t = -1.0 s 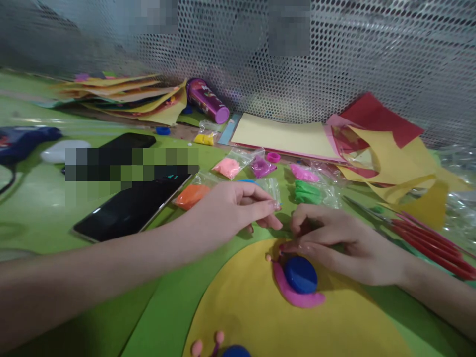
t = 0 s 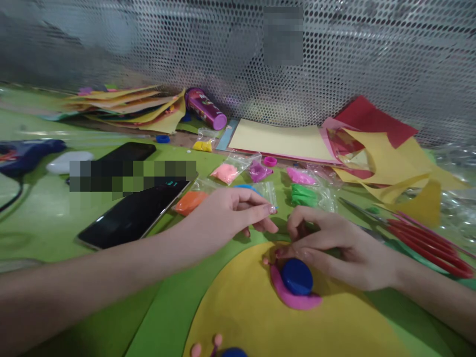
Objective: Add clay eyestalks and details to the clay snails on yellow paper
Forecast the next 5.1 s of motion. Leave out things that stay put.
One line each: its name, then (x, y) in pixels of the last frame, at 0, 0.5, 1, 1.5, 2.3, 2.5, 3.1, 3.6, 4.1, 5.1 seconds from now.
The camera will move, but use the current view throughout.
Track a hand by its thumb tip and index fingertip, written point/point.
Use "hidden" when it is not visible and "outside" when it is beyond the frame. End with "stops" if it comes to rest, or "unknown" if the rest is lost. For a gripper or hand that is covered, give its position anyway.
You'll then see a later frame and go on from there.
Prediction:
small blue clay piece: (274, 209) (275, 210) (280, 217) (280, 218) (280, 218) (280, 219) (280, 218) (279, 219) (273, 207) hidden
left hand: (277, 208)/(274, 218) (279, 208)/(274, 218) (283, 221)/(283, 227) (281, 226)/(284, 232) (284, 222)/(284, 228) (283, 224)/(283, 230) (281, 219)/(281, 225) (283, 221)/(282, 225) (277, 207)/(275, 216) (268, 193)/(268, 205)
right hand: (299, 251)/(285, 263) (301, 234)/(288, 250) (292, 219)/(281, 218) (292, 225)/(285, 223) (292, 223)/(283, 218) (290, 226)/(281, 219) (293, 227)/(286, 223) (293, 224)/(288, 223) (292, 222)/(285, 222) unknown

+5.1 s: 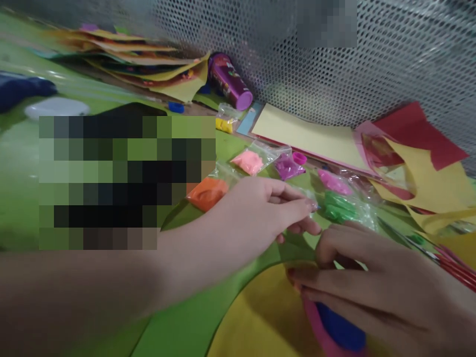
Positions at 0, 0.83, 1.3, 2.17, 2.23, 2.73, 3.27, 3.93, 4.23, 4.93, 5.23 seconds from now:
left hand: (317, 203)/(317, 220) (315, 201)/(320, 223) (313, 202)/(319, 223) (320, 207)/(319, 227) (321, 207)/(320, 227) (320, 210)/(317, 228) (317, 213)/(316, 229) (322, 212)/(318, 228) (320, 212)/(317, 227) stops

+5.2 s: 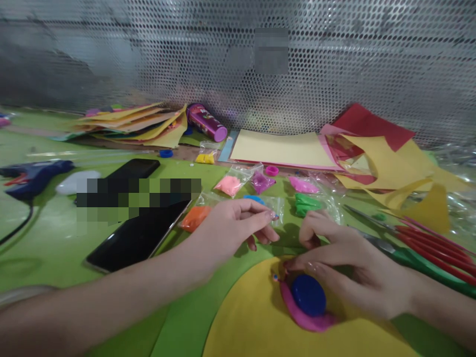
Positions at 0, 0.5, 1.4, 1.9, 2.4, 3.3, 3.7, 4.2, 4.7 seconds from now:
small blue clay piece: (274, 214) (276, 215) hidden hidden (313, 243) (298, 242) (296, 243) (298, 246) (294, 242)
right hand: (310, 260)/(294, 278) (314, 247)/(291, 245) (326, 245)/(315, 222) (317, 247)/(307, 223) (322, 250)/(314, 237) (309, 247)/(299, 246) (309, 246)/(301, 249) (308, 244)/(297, 243) (308, 243)/(297, 245)

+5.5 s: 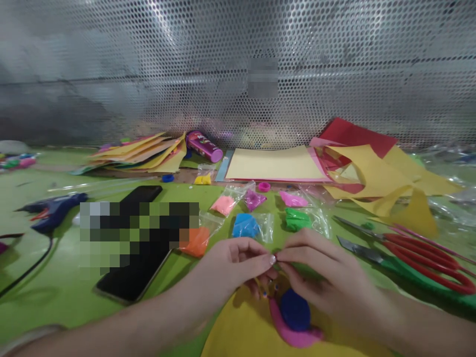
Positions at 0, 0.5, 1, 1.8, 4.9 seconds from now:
left hand: (280, 257)/(274, 266) (277, 261)/(275, 269) (276, 253)/(275, 262) (263, 240)/(260, 249) unknown

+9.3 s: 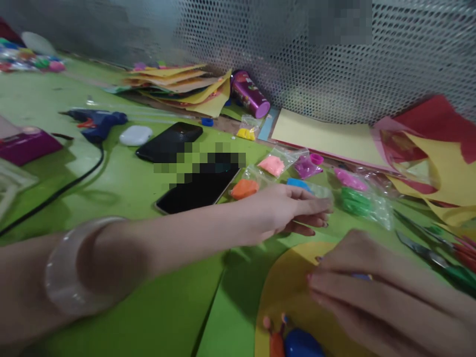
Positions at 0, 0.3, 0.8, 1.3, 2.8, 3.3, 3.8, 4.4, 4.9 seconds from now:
left hand: (349, 210)/(330, 210) (343, 213)/(326, 209) (338, 217)/(319, 212) (337, 217)/(322, 214) (334, 222)/(323, 215) (334, 222)/(323, 214) (339, 219)/(333, 216) (353, 217)/(340, 221) (346, 199)/(331, 222)
right hand: (339, 281)/(307, 282) (266, 295)/(267, 326) (265, 292)/(270, 319) (263, 293)/(272, 318) (284, 320)/(269, 324) (300, 314)/(281, 321) (306, 305)/(292, 317) (341, 213)/(338, 208) (396, 238)/(394, 239)

